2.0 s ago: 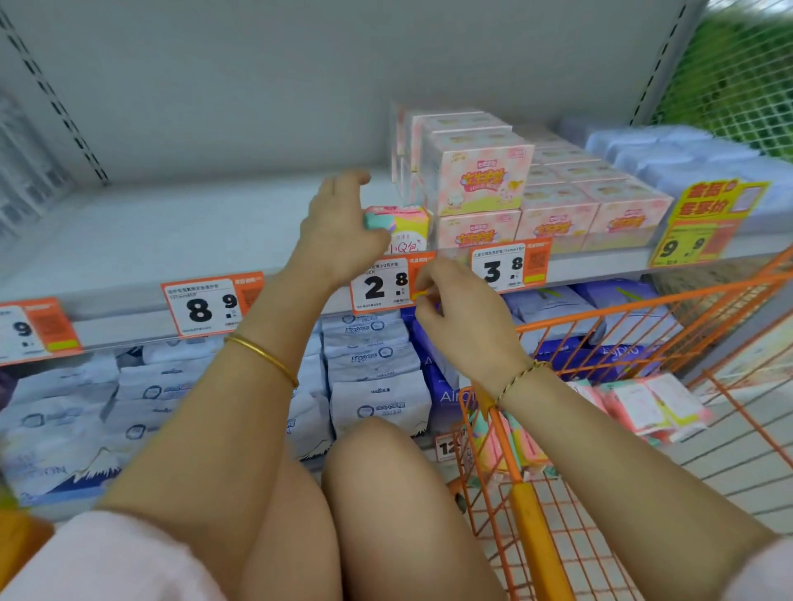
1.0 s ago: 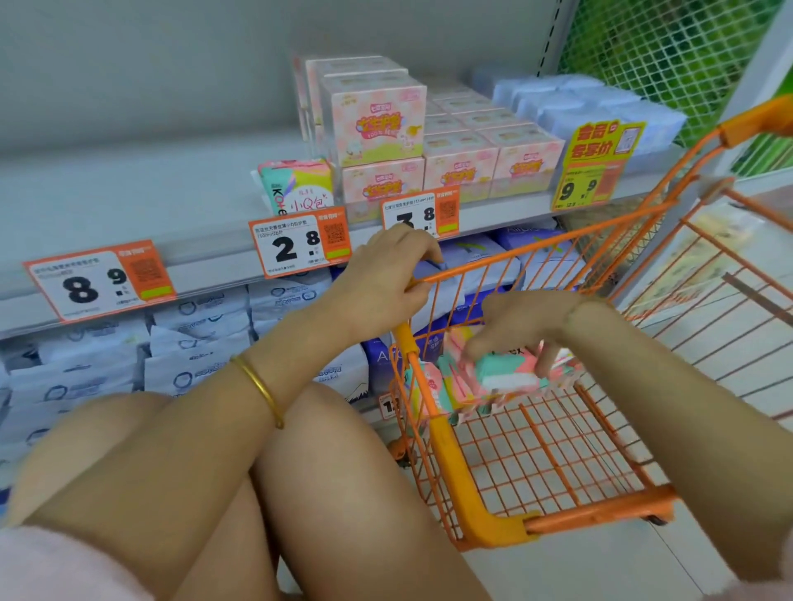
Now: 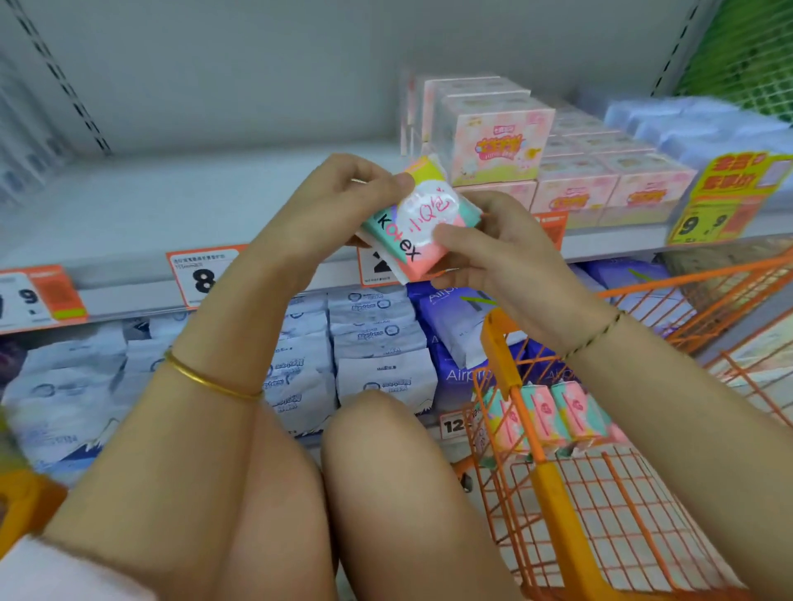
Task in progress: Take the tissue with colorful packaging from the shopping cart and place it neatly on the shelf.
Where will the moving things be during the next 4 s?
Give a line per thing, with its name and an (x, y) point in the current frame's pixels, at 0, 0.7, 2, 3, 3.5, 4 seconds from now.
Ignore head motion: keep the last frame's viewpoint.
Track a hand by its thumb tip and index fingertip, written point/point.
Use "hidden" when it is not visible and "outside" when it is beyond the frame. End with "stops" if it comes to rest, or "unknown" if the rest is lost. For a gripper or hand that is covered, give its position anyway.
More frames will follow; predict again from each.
colorful Kotex tissue pack: (419, 219) (396, 138) (398, 169) stops
colorful Kotex tissue pack: (543, 416) (543, 416) (541, 413) (598, 346) (347, 115) (398, 139)
left hand: (420, 192)/(401, 188) (387, 163)/(386, 116) (545, 329)/(556, 323) (570, 292)/(576, 277) (333, 101)/(331, 72) (386, 140)/(393, 117)
right hand: (435, 228)/(443, 201) (443, 281)/(438, 257) (532, 417)/(553, 410) (615, 310)/(597, 301) (428, 184)/(418, 137) (422, 196)/(406, 212)

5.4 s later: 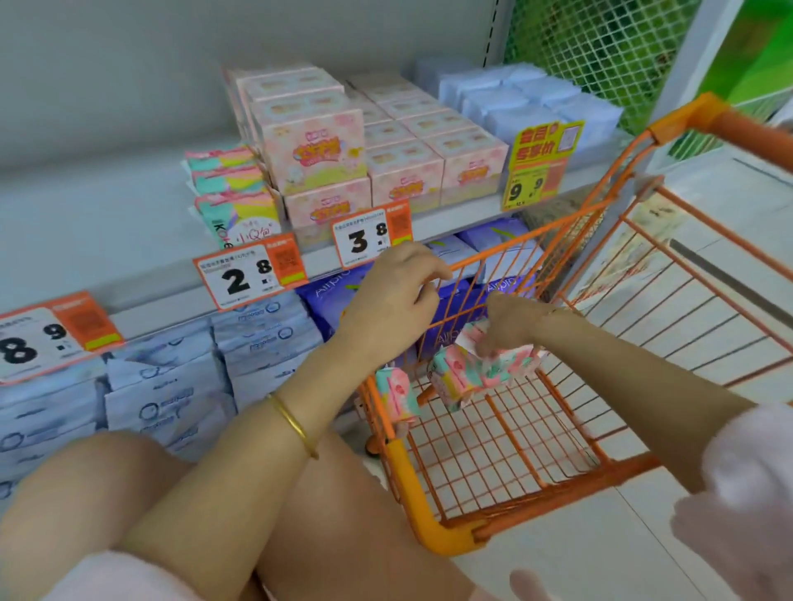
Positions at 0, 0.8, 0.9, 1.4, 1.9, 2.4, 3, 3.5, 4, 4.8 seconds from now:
colorful Kotex tissue pack: (481, 340) (154, 169) (124, 118) (218, 127) (226, 139) (211, 141) stops
colorful Kotex tissue pack: (543, 324) (543, 324) (543, 324) (543, 324) (543, 324) (543, 324) (519, 327) (429, 299) (259, 256) (157, 75)
left hand: (421, 284)/(442, 276) (160, 174)/(138, 128) (137, 127)/(103, 82) (216, 142)/(214, 107) (201, 125)/(212, 124) (432, 276)/(456, 274) (449, 287)/(467, 283) (406, 221)/(419, 209) (243, 247)/(234, 182) (149, 97)/(122, 51)
right hand: (475, 350)/(489, 327) (257, 214)/(239, 196) (242, 210)/(215, 186) (239, 215)/(204, 188) (256, 216)/(201, 178) (485, 296)/(493, 316) (512, 339)/(531, 296) (417, 253)/(419, 291) (239, 257)/(244, 247) (220, 176)/(208, 168)

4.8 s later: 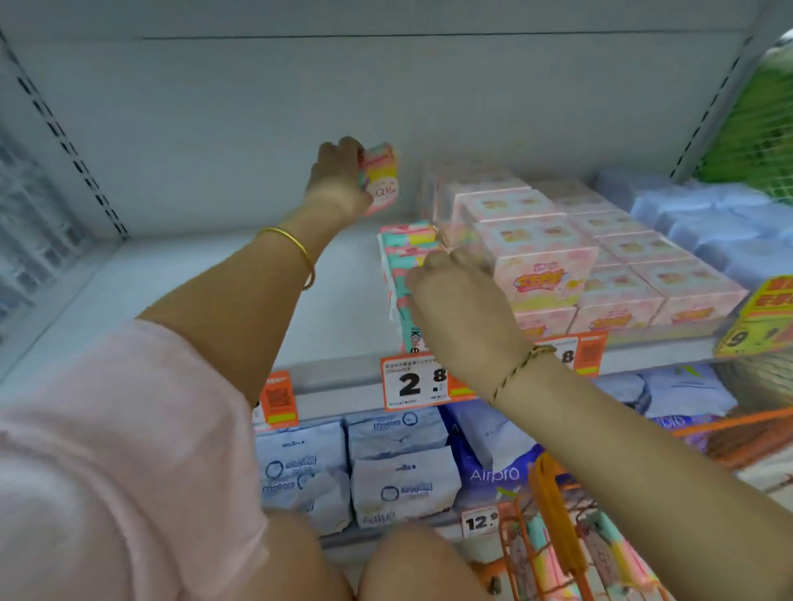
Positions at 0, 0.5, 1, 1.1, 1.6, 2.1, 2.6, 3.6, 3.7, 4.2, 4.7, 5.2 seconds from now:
colorful Kotex tissue pack: (378, 177) (409, 222) stops
colorful Kotex tissue pack: (545, 555) (545, 555) (545, 555) (545, 555) (545, 555) (534, 536) (629, 547) (352, 181) (368, 179) (398, 196) (404, 204) (402, 206)
left hand: (368, 195)/(357, 157) (391, 214)/(399, 207) (383, 217)/(390, 199) (396, 234)/(407, 202) (719, 497)/(719, 465) (650, 445)/(685, 428) (613, 402)/(662, 382) (350, 181)/(334, 152) (363, 182)/(350, 155) (391, 202)/(389, 183) (391, 199)/(390, 193) (608, 417)/(621, 387)
right hand: (432, 286)/(418, 274) (452, 318)/(431, 325) (454, 309)/(414, 281) (475, 326)/(422, 286) (736, 481)/(726, 488) (520, 546)/(537, 538) (642, 518)/(635, 495) (421, 280)/(404, 260) (426, 279)/(405, 265) (433, 271)/(406, 257) (427, 277)/(406, 264) (675, 414)/(639, 391)

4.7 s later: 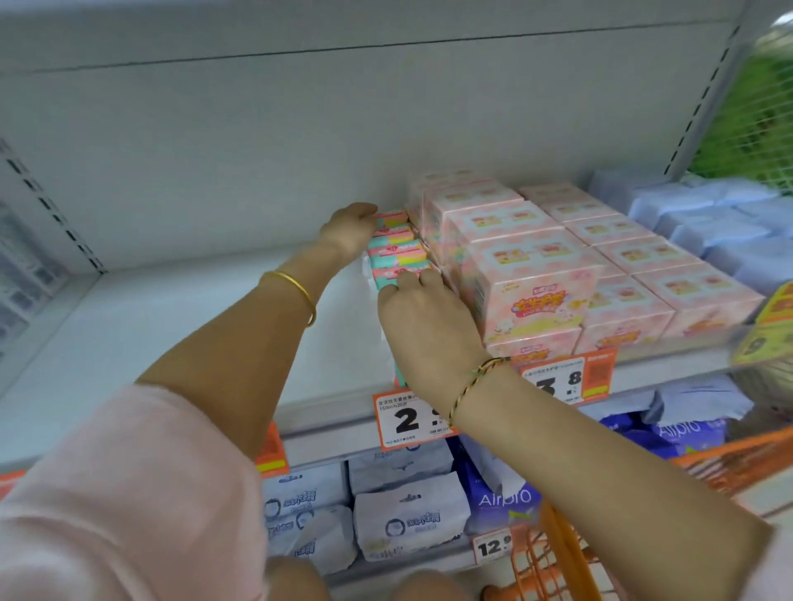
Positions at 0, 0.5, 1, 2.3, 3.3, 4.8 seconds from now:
colorful Kotex tissue pack: (651, 581) (651, 581) (650, 591) (362, 286) (384, 197) (387, 219)
left hand: (376, 218)/(375, 210) (633, 470)/(642, 428) (708, 507)/(738, 491) (352, 295)/(344, 243) (369, 203)/(368, 186) (671, 511)/(682, 483)
right hand: (417, 306)/(395, 291) (705, 451)/(660, 423) (632, 578)/(647, 563) (411, 307)/(404, 255) (402, 303)/(388, 274) (676, 557)/(721, 572)

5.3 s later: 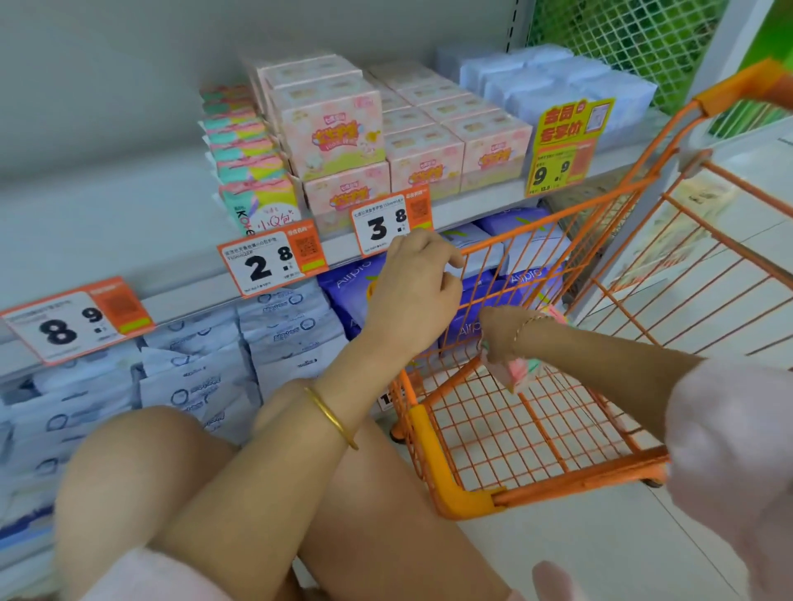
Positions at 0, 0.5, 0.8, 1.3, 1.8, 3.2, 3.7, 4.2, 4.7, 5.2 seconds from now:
colorful Kotex tissue pack: (502, 362) (358, 220) (214, 165) (202, 128) (229, 147) stops
colorful Kotex tissue pack: (523, 348) (523, 348) (523, 348) (523, 348) (523, 348) (523, 348) (521, 349) (505, 345) (502, 356) (374, 221)
left hand: (438, 270)/(455, 257) (376, 279)/(346, 172) (226, 177)/(201, 134) (198, 141)/(181, 119) (220, 152)/(202, 121) (346, 218)/(335, 145) (454, 277)/(464, 261) (444, 276)/(459, 266) (442, 274)/(459, 266) (369, 253)/(369, 175)
right hand: (491, 356)/(497, 341) (342, 176)/(371, 191) (288, 165)/(277, 152) (296, 203)/(283, 183) (334, 254)/(324, 241) (358, 230)/(358, 221) (508, 344)/(524, 350) (503, 357)/(513, 332) (488, 350)/(504, 352) (349, 187)/(369, 214)

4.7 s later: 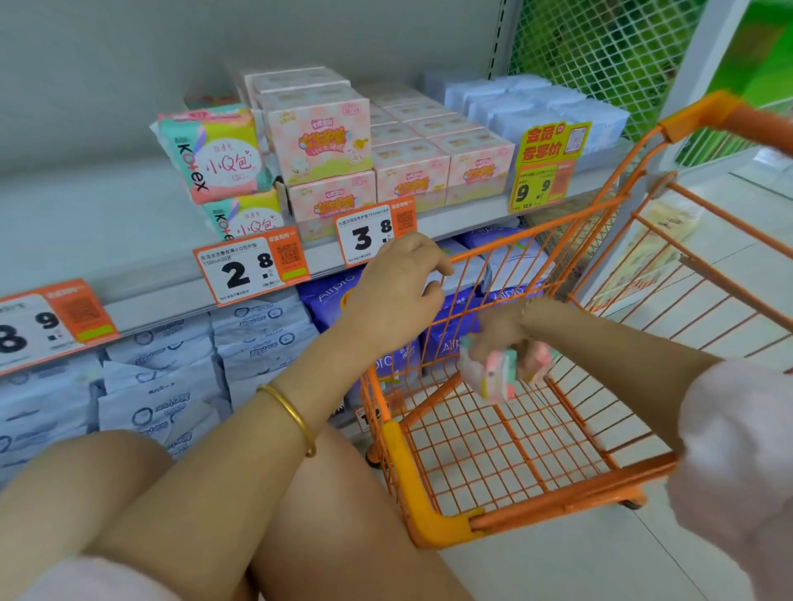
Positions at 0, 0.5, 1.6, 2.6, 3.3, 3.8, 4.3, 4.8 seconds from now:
colorful Kotex tissue pack: (488, 369) (349, 214) (188, 88) (206, 102) stops
colorful Kotex tissue pack: (534, 361) (534, 361) hidden hidden (525, 357) (516, 360) (513, 377) (408, 208)
left hand: (429, 282)/(446, 276) (354, 253)/(356, 176) (182, 111)/(178, 70) (161, 74)/(161, 28) (437, 264)/(457, 258) (426, 269)/(447, 259) (427, 268)/(447, 259) (375, 162)/(384, 172)
right hand: (474, 363)/(490, 366) (335, 185)/(355, 214) (243, 164)/(203, 113) (287, 156)/(260, 129) (520, 335)/(526, 331) (515, 342)/(519, 339) (493, 364)/(503, 353) (413, 260)/(438, 211)

